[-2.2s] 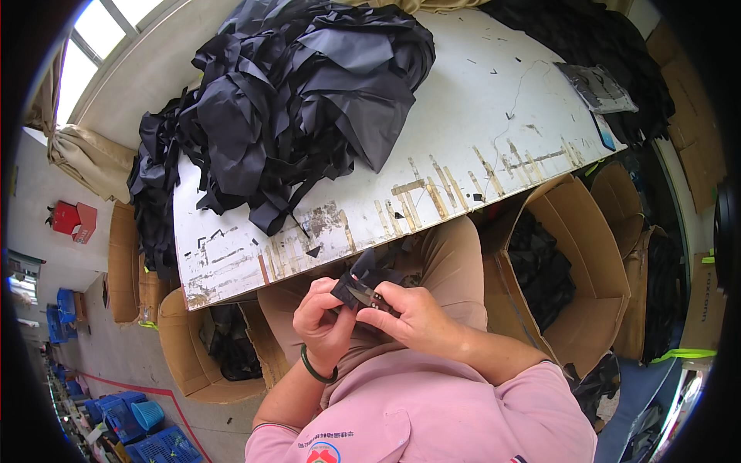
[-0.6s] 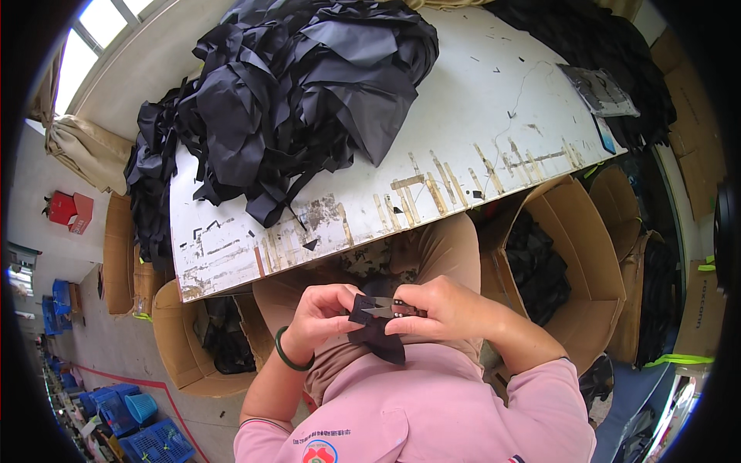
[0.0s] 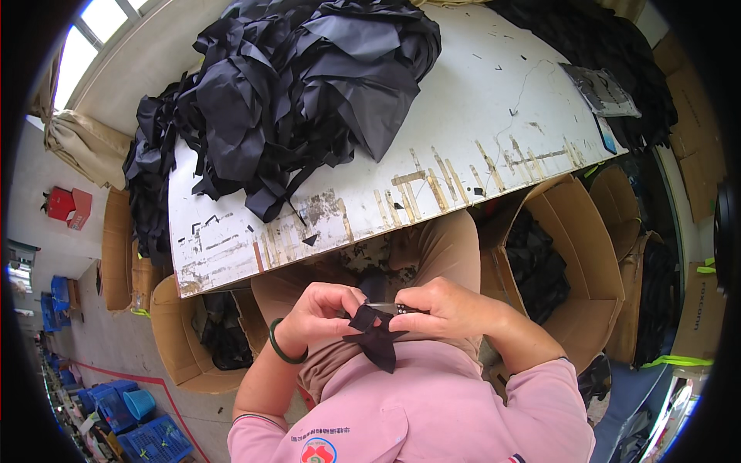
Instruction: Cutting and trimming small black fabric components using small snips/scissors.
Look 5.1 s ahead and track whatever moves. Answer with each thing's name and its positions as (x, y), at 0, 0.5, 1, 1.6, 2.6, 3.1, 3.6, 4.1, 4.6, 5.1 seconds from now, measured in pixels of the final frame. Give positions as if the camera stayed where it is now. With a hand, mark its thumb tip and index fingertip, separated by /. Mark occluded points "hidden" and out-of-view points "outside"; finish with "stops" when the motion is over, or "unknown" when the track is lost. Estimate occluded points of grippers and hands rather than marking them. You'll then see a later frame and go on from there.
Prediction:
small thread snips: (395, 309) (398, 319) (397, 322) (393, 326) (391, 302) (394, 303) (390, 306) (408, 258) (636, 253) (586, 295)
black fabric piece: (373, 332) (364, 342) (363, 349) (362, 357) (371, 312) (374, 317) (374, 316) (381, 305) (527, 234) hidden
black fabric piece: (228, 117) (228, 117) (228, 117) (228, 117) (228, 117) (228, 117) (228, 117) (228, 117) (228, 117) (230, 93)
left hand: (357, 331)/(361, 325) (349, 339)/(358, 330) (348, 344)/(358, 336) (352, 350)/(364, 344) (365, 303)/(364, 293) (369, 312)/(368, 305) (370, 313)/(369, 305) (373, 307)/(373, 301) (242, 153)/(232, 148) (254, 122)/(250, 126)
right hand: (394, 329)/(417, 320) (399, 343)/(415, 326) (400, 345)/(414, 327) (399, 346)/(410, 327) (389, 324)/(409, 304) (389, 328)/(406, 311) (388, 326)/(412, 309) (400, 284)/(407, 278) (631, 247)/(630, 252) (582, 297)/(581, 300)

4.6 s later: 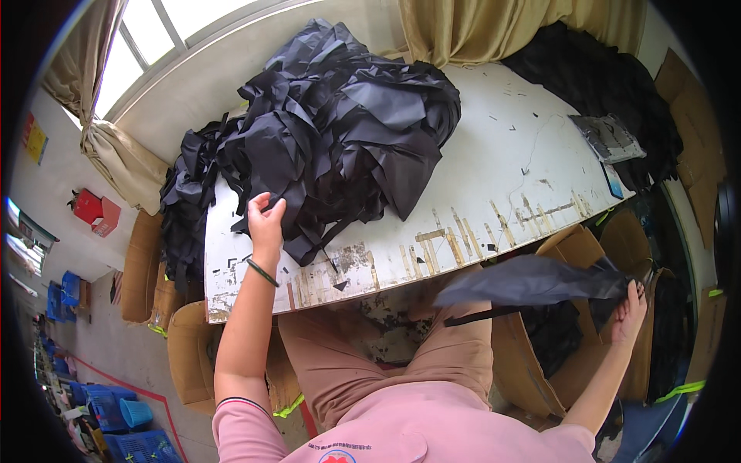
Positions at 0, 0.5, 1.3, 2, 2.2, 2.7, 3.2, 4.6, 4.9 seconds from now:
small thread snips: (636, 289) (594, 338) (445, 285) (457, 262) (434, 285) (444, 288) (433, 307) (419, 303) (416, 304)
black fabric piece: (273, 156) (280, 148) (351, 292) (404, 296) (364, 281) (374, 282) (396, 322) (410, 340) (402, 331)
left hand: (285, 202)/(276, 196) (298, 176)/(295, 180) (385, 339)/(382, 330) (405, 329)/(412, 315) (372, 304)/(376, 294) (329, 294)/(322, 279) (395, 333)/(387, 312) (401, 338)/(397, 318) (392, 334)/(391, 330)
right hand: (631, 285)/(630, 290) (590, 340)/(590, 343) (426, 306)/(426, 295) (447, 256)/(434, 261) (429, 293)/(415, 297) (419, 309)/(431, 305) (410, 324)/(420, 318) (406, 317)/(410, 310) (402, 320)/(403, 313)

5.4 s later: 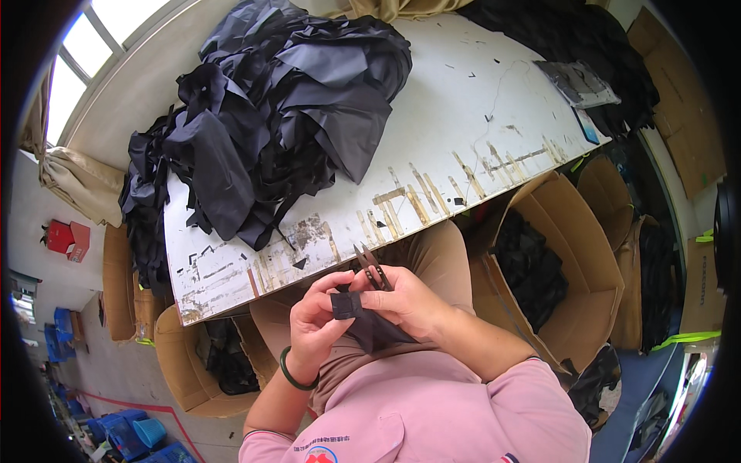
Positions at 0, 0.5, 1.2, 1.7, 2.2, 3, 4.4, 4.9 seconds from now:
small thread snips: (374, 270) (376, 279) (361, 307) (365, 308) (370, 308) (382, 321) (385, 350) (388, 325)
black fabric piece: (362, 317) (345, 299) (349, 290) (349, 291) (353, 299) (369, 336) (363, 367) (369, 357)
left hand: (352, 317)/(346, 315) (338, 307)/(330, 307) (344, 308)/(338, 305) (346, 310)/(341, 306) (351, 318)/(346, 315) (357, 342)/(358, 336) (351, 372)/(356, 370) (359, 349)/(366, 345)
right hand: (359, 295)/(356, 290) (373, 300)/(377, 285) (351, 327)/(362, 315) (356, 325)/(366, 316) (362, 325)/(377, 321) (382, 341)/(394, 323) (393, 367)/(402, 347) (391, 348)/(404, 330)

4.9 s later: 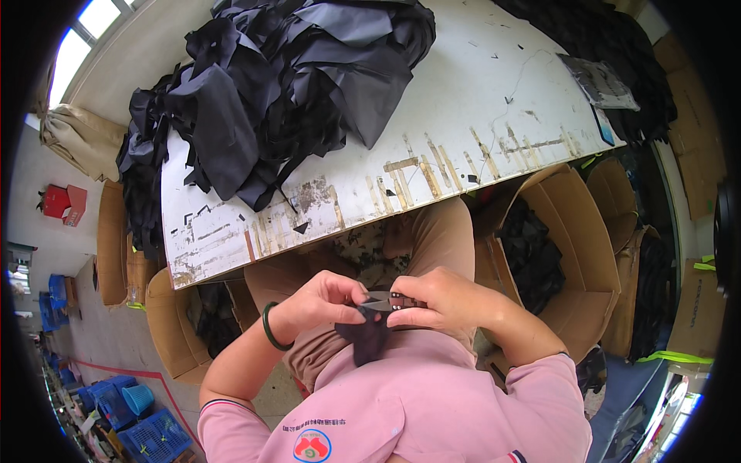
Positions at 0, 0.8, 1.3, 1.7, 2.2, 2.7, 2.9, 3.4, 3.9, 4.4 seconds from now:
small thread snips: (391, 301) (382, 298) (400, 266) (611, 229) (589, 287) (353, 215) (367, 274) (407, 274) (418, 246) (415, 276)
black fabric piece: (366, 332) (367, 289) (373, 290) (474, 255) (550, 267) hidden hidden hidden hidden hidden
black fabric piece: (222, 134) (222, 134) (222, 134) (222, 134) (221, 148) (301, 249) (299, 263) (288, 249) (328, 253) (336, 316)
left hand: (359, 325)/(367, 320) (362, 305)/(366, 297) (364, 301)/(367, 293) (263, 170)/(242, 153) (243, 156)/(239, 158) (370, 338)/(375, 299) (257, 285)/(298, 256) (269, 299)/(280, 232) (258, 287)/(248, 261) (363, 317)/(345, 284)
right hand: (394, 325)/(408, 307) (382, 318)/(401, 300) (387, 296)/(400, 285) (596, 225)/(595, 225) (585, 286)/(586, 288) (341, 245)/(330, 233) (353, 306)/(344, 296) (381, 290)/(378, 273) (376, 276)/(389, 246) (371, 300)/(399, 275)

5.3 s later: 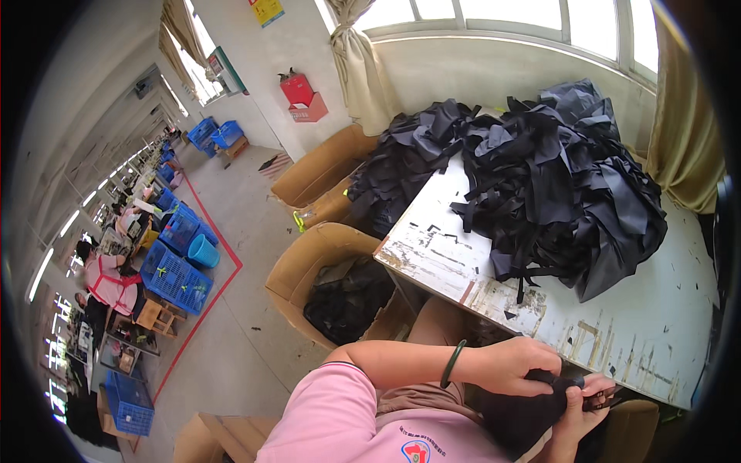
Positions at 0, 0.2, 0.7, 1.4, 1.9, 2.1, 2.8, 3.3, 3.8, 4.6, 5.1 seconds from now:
small thread snips: (597, 399) (599, 369) (568, 369) (574, 390) (580, 366) (578, 372) (550, 348) (552, 357) (567, 353) (518, 368) (521, 365)
black fabric piece: (527, 405) (526, 386) (522, 368) (502, 408) (517, 385) (530, 380) (530, 367) (519, 378) (528, 365) (535, 343) (540, 348)
left hand: (544, 394)/(550, 379) (540, 367)/(544, 351) (525, 370)/(526, 355) (536, 396)/(545, 385) (546, 376)/(550, 364) (541, 377)/(546, 366) (518, 366)/(521, 359) (525, 380)/(523, 375) (529, 371)/(527, 364) (509, 354)/(505, 348) (512, 360)/(510, 354)
right hand: (572, 389)/(587, 393) (574, 363)/(594, 352) (542, 369)/(556, 364) (547, 395)/(553, 393) (561, 364)/(569, 367) (557, 370)/(564, 372) (534, 358)/(535, 354) (531, 369)/(538, 362) (555, 360)/(557, 356) (509, 374)/(506, 379) (506, 373)/(517, 374)

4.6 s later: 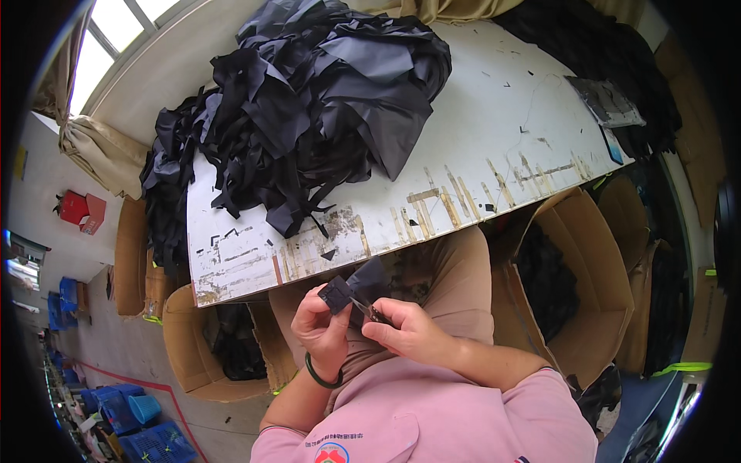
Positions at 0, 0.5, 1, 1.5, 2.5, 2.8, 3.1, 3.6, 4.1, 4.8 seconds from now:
small thread snips: (372, 313) (371, 307) (372, 310) (377, 310) (396, 313) (398, 318) (396, 321) (404, 329) (411, 332) (402, 339)
black fabric piece: (353, 289) (362, 289) (363, 289) (365, 289) (371, 316) (374, 321) (377, 332) (381, 348) (374, 353) (376, 364)
left hand: (350, 306)/(338, 307) (360, 308)/(349, 308) (363, 310)/(351, 311) (363, 312)/(351, 314) (364, 327)/(359, 321) (367, 332)/(364, 326) (371, 338)/(365, 331) (365, 346)/(365, 338) (360, 352)/(366, 341) (367, 359)/(375, 352)
right hand: (365, 329)/(371, 329) (360, 329)/(377, 316) (363, 330)/(379, 318) (365, 331)/(378, 317) (390, 334)/(408, 323) (394, 338)/(413, 322) (394, 341)/(412, 324) (403, 347)/(418, 334) (411, 354)/(421, 336) (405, 358)/(418, 337)

